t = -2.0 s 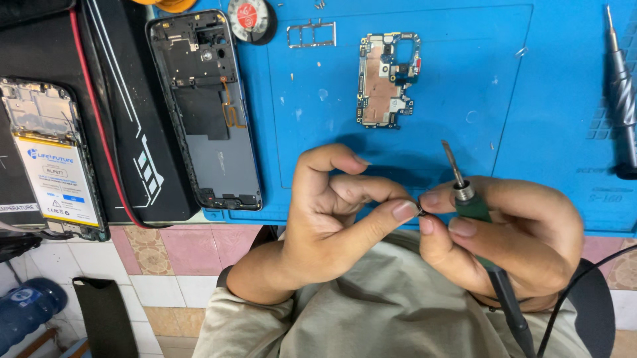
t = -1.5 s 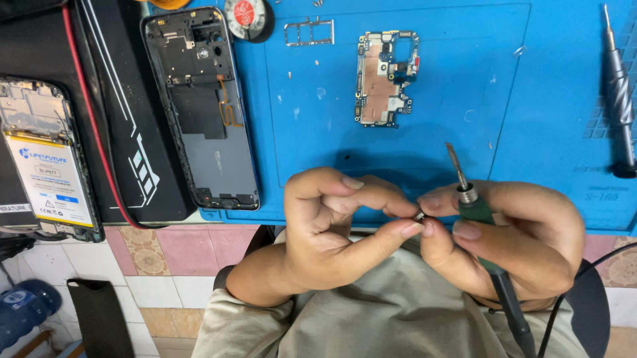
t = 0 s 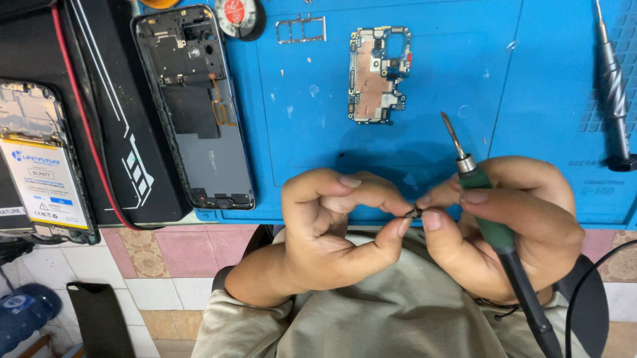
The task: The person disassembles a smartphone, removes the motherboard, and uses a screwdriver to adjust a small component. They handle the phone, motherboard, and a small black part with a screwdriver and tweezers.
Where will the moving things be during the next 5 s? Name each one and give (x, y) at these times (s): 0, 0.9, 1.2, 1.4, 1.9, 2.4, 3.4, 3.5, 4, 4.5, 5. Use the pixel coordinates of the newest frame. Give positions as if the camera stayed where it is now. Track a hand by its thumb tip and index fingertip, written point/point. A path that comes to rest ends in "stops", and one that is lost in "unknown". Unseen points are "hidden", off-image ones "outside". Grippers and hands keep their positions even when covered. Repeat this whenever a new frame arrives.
green-handled soldering iron: (495, 231) (490, 241) (487, 247) (523, 233) (531, 253) (520, 259) (516, 256) stops
small black phone component: (413, 213) (411, 212) (407, 216) (404, 215) (405, 220) stops
left hand: (404, 229)/(350, 187) (403, 224)/(345, 177) (399, 230)/(341, 177) (400, 227)/(338, 175) (401, 231)/(334, 193) (401, 234)/(334, 198) (403, 234)/(337, 202) stops
right hand: (422, 210)/(470, 192) (423, 213)/(476, 202) (424, 219)/(468, 206) (480, 231)/(505, 194) (502, 254)/(506, 217) (481, 266)/(481, 228) (479, 259)/(484, 222) stops

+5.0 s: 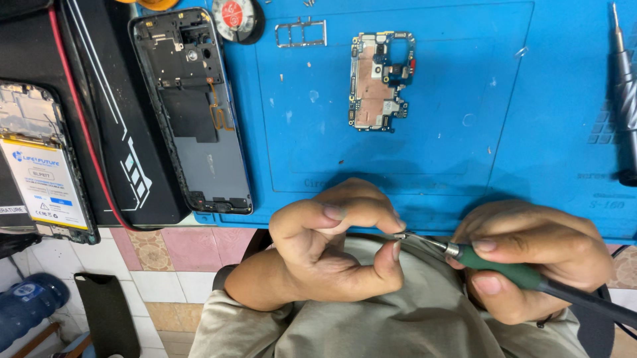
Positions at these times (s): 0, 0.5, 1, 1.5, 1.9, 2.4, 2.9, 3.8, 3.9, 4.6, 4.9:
green-handled soldering iron: (517, 272) (526, 272) (510, 278) (509, 278) (507, 278) (516, 276) (483, 251) (496, 235) (497, 236) (556, 274) (542, 285)
small black phone component: (400, 236) (399, 235) (397, 234) (397, 234) (397, 233) (395, 220) (401, 225) (415, 226) (417, 227) (417, 242) (416, 241)
left hand: (400, 244)/(335, 218) (398, 243)/(333, 219) (398, 242)/(333, 217) (399, 243)/(333, 218) (398, 243)/(333, 217) (393, 230)/(325, 202) (398, 237)/(328, 192) (405, 236)/(345, 205) (403, 236)/(348, 205) (397, 239)/(343, 207) (400, 242)/(341, 212)
right hand: (479, 274)/(489, 238) (484, 271)/(495, 235) (467, 275)/(492, 248) (465, 275)/(489, 247) (465, 275)/(489, 249) (474, 268)/(496, 242) (429, 233)/(467, 216) (426, 218)/(490, 198) (427, 219)/(491, 198) (514, 268)/(539, 229) (496, 281)/(512, 257)

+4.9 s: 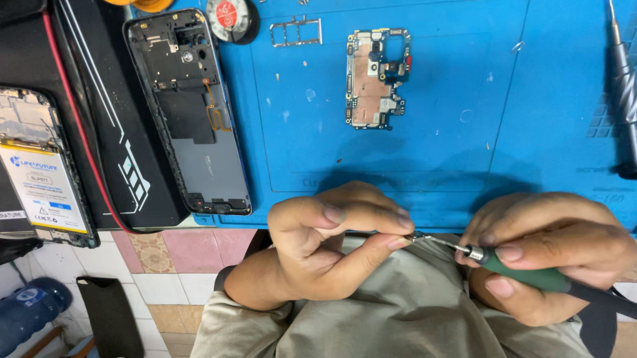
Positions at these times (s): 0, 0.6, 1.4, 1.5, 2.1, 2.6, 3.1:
green-handled soldering iron: (541, 277) (532, 273) stops
right hand: (495, 275)/(510, 250) (482, 274)/(497, 244) (480, 272)/(493, 242) stops

